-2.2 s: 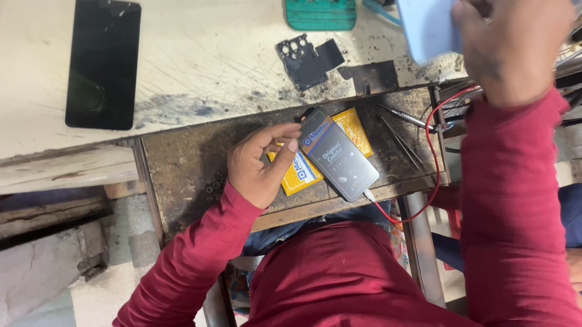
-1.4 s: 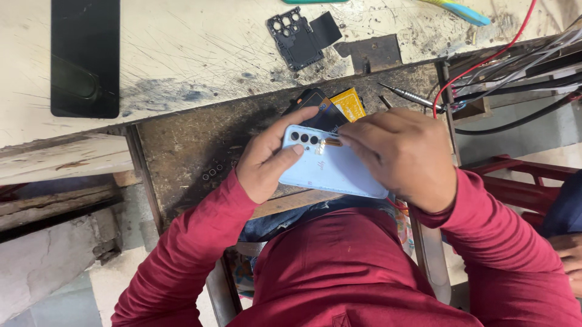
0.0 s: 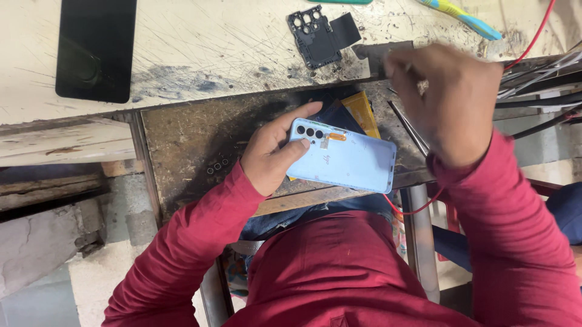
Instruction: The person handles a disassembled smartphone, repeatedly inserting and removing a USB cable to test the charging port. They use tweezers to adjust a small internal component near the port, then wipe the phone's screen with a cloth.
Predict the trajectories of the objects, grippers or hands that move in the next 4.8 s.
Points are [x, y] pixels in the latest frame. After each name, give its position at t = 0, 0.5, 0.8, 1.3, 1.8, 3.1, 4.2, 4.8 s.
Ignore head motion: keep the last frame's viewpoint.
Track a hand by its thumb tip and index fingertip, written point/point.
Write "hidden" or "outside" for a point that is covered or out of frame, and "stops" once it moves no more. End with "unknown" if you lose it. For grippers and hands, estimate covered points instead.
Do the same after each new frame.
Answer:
light blue phone back cover: [341, 157] [344, 161] [342, 163] [339, 159] [355, 156] [251, 21] [265, 26] [265, 26]
disassembled smartphone with Meetoo screen film: [335, 115] [335, 115] [335, 115] [335, 115] [335, 115] [335, 115] [357, 133] [360, 136]
left hand: [307, 143]/[318, 106] [305, 146]/[318, 107] [307, 146]/[318, 109] [310, 143]/[320, 105] [307, 140]/[317, 96] [264, 79]/[188, 16] [243, 71]/[195, 20] [322, 127]/[313, 100]
right hand: [394, 71]/[393, 70] [414, 27]/[401, 18] [355, 145]/[351, 132] [353, 143]/[355, 131] [467, 117]/[480, 120] [447, 122]/[451, 116] [392, 165]/[412, 131] [405, 153]/[403, 138]

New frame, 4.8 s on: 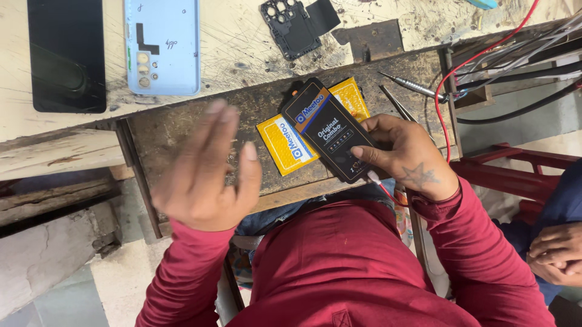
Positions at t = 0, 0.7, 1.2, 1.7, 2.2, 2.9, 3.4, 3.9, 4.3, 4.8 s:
disassembled smartphone with Meetoo screen film: [330, 131] [327, 149] [333, 158] [325, 176] [321, 187] [324, 190] [324, 192] [324, 195] [324, 196] [328, 199]
red USB cable: [437, 100] [420, 89] [431, 85] [422, 81] [406, 90] [395, 93] [392, 93] [392, 95] stops
left hand: [243, 138]/[225, 112] [304, 156]/[285, 94] [308, 160]/[298, 122] [306, 216]/[293, 142] [315, 225]/[296, 155] [331, 231]/[309, 159] [332, 235]/[312, 161] [331, 238]/[313, 162] [331, 239]/[314, 165] [334, 246]/[316, 167]
right hand: [357, 153]/[357, 136] [361, 169]/[359, 146] [365, 176]/[370, 157] [369, 187]/[362, 181] [346, 207]/[343, 176] [344, 215]/[325, 176] [344, 219]/[324, 178] [347, 212]/[324, 179] [349, 220]/[327, 182] [345, 222]/[329, 178]

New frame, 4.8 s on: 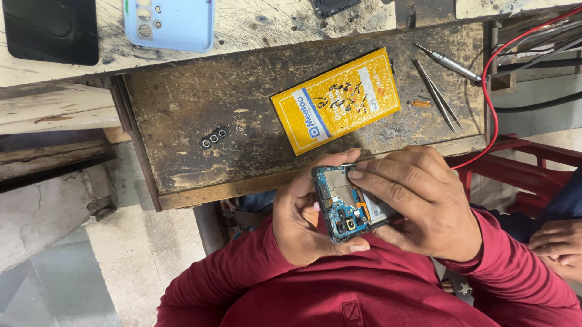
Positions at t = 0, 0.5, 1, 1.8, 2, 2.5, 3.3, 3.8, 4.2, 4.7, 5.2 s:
disassembled smartphone with Meetoo screen film: [357, 200] [356, 200] [353, 194] [353, 197] [351, 198] [359, 151] [375, 129] [351, 119] [345, 127] [283, 104] [298, 112]
red USB cable: [485, 91] [484, 92] [485, 93] [489, 94] [487, 92] [486, 80] [482, 84] [473, 83] [473, 83] [473, 87] [505, 90]
left hand: [360, 253]/[343, 160] [358, 251]/[343, 158] [356, 240]/[340, 151] [356, 247]/[341, 153] [355, 243]/[339, 153] [358, 192]/[332, 112] [386, 169]/[392, 146] [369, 156]/[371, 135] [362, 160]/[360, 138] [310, 141]/[295, 112] [314, 144]/[305, 115]
right hand: [370, 223]/[359, 175] [368, 220]/[356, 176] [369, 210]/[354, 170] [367, 218]/[356, 170] [367, 214]/[353, 170] [402, 169]/[397, 141] [395, 158]/[407, 149] [396, 177]/[400, 167] [390, 178]/[394, 177] [393, 182]/[386, 164] [381, 181]/[385, 168]

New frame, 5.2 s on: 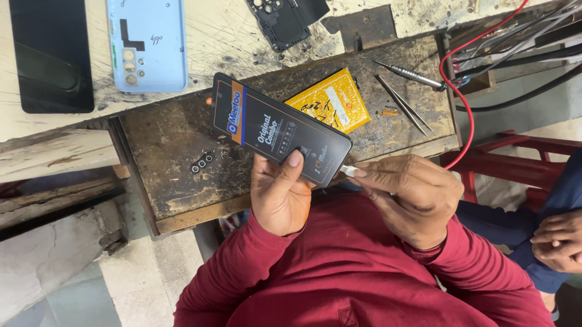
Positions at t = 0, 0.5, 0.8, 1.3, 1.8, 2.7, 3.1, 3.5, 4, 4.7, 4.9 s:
disassembled smartphone with Meetoo screen film: [279, 131] [274, 131] [273, 131] [272, 130] [274, 131] [271, 131] [272, 133] [273, 135] [294, 142] [317, 130] [307, 151]
red USB cable: [452, 88] [449, 84] [449, 84] [449, 82] [450, 84] [451, 87] [452, 88] [452, 88] [442, 86] [451, 79] [480, 73]
left hand: [297, 157]/[286, 133] [296, 160]/[280, 133] [296, 159]/[279, 132] [294, 158]/[277, 130] [294, 159]/[276, 130] [292, 158]/[274, 131] [293, 159]/[275, 131] [297, 163]/[279, 134] [318, 168]/[313, 144] [317, 162]/[302, 106] [294, 196]/[269, 99]
right hand: [363, 183]/[363, 170] [364, 185]/[357, 169] [364, 183]/[356, 168] [362, 180]/[356, 167] [360, 181]/[355, 166] [356, 183]/[351, 167] [356, 183]/[351, 169] [355, 185]/[349, 169] [360, 178]/[361, 144] [345, 160]/[347, 141] [355, 166]/[352, 148]

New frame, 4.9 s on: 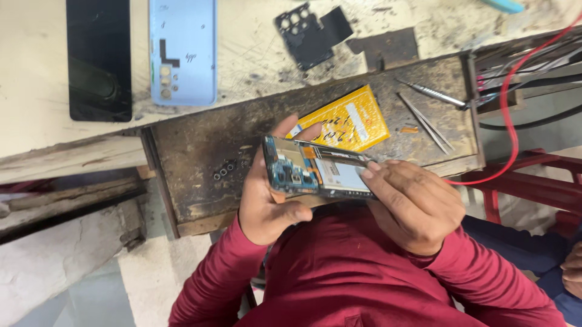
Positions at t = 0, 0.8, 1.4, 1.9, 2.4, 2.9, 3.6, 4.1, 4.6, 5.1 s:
disassembled smartphone with Meetoo screen film: [326, 170] [323, 193] [324, 193] [343, 169] [336, 151] [324, 175] [319, 174] [316, 179] [337, 156] [335, 157]
red USB cable: [504, 104] [503, 115] [505, 117] [491, 114] [484, 111] [497, 116] [492, 114] [491, 116] [480, 109] [480, 115]
left hand: [311, 215]/[291, 118] [331, 233]/[290, 160] [332, 230]/[292, 160] [311, 175]/[306, 153] [307, 158]/[303, 137] [310, 199]/[290, 128] [335, 202]/[299, 126] [338, 209]/[309, 137] [332, 180]/[321, 146] [333, 183]/[319, 147]
right hand: [372, 186]/[370, 169] [369, 199]/[362, 181] [372, 200]/[365, 183] [379, 192]/[382, 174] [368, 179]/[367, 159] [368, 196]/[364, 176] [360, 201]/[359, 178] [358, 207]/[353, 186] [374, 187]/[372, 168] [370, 187]/[369, 169]

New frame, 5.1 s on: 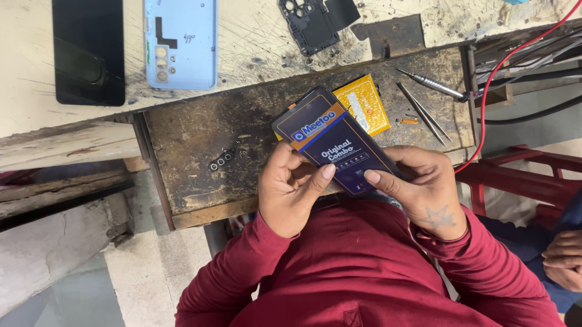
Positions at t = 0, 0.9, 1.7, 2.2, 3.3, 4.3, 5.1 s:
disassembled smartphone with Meetoo screen film: [336, 145] [333, 159] [336, 187] [345, 185] [366, 171] [359, 146] [331, 159]
red USB cable: [483, 104] [486, 102] [498, 115] [492, 111] [470, 98] [483, 96] [480, 105]
left hand: [333, 171]/[320, 135] [364, 179]/[320, 128] [359, 221]/[352, 147] [376, 225]/[356, 150] [398, 212]/[365, 148] [386, 177]/[345, 130] [349, 170]/[315, 116]
right hand: [370, 176]/[369, 159] [362, 194]/[365, 168] [350, 177]/[346, 167] [355, 171]/[352, 166] [374, 150]/[374, 143] [416, 191]/[399, 181] [406, 195]/[401, 182]

